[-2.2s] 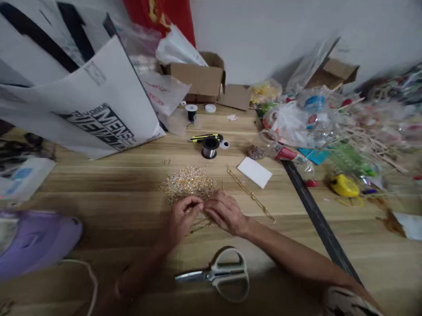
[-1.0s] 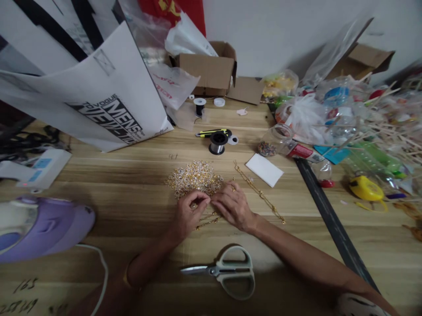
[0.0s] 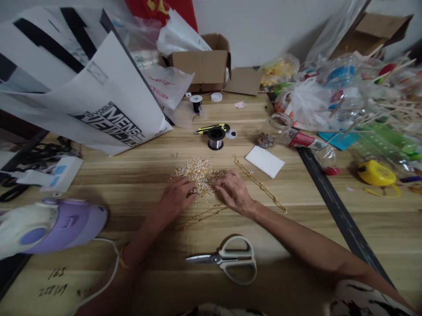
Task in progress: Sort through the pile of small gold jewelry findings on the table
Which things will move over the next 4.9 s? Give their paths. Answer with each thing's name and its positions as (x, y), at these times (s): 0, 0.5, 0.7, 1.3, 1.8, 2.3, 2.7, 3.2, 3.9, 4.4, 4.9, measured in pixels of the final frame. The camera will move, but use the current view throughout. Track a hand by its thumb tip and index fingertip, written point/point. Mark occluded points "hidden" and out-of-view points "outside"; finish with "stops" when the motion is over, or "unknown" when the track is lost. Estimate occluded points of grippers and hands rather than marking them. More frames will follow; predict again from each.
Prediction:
left hand: (196, 194)/(196, 193) (193, 186)/(195, 188) (195, 190)/(196, 192) (199, 191)/(201, 194) (200, 191)/(200, 195) (205, 192)/(206, 193) (203, 191)/(203, 193) (202, 190)/(203, 192) (194, 190)/(194, 194) (194, 190)/(194, 195) (191, 184)/(195, 186)

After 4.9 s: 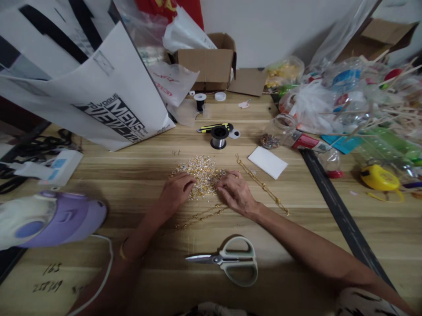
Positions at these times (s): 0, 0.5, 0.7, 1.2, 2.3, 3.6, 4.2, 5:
left hand: (194, 182)/(197, 184) (199, 188)/(198, 193) (198, 187)/(197, 191) (198, 189)/(198, 193) (197, 187)/(201, 192) (194, 184)/(203, 181) (196, 183)/(203, 178) (197, 183)/(200, 183)

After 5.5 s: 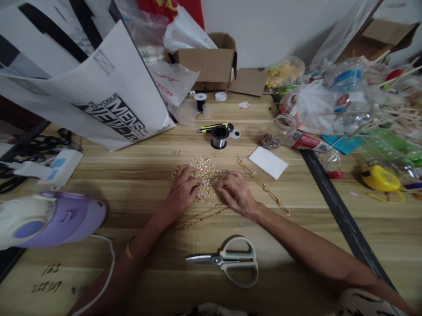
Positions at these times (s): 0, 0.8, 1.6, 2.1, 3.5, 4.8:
left hand: (198, 184)/(202, 185) (196, 183)/(199, 184) (200, 185)/(202, 187) (204, 189)/(207, 189) (202, 194)/(201, 188) (200, 186)/(202, 190)

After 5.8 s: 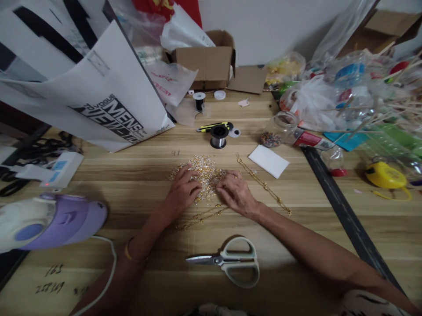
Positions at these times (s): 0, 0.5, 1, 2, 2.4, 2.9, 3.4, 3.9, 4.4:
left hand: (199, 187)/(201, 190) (201, 187)/(202, 190) (199, 185)/(202, 187) (199, 187)/(204, 181) (195, 183)/(200, 183) (197, 186)/(204, 187) (198, 186)/(208, 183) stops

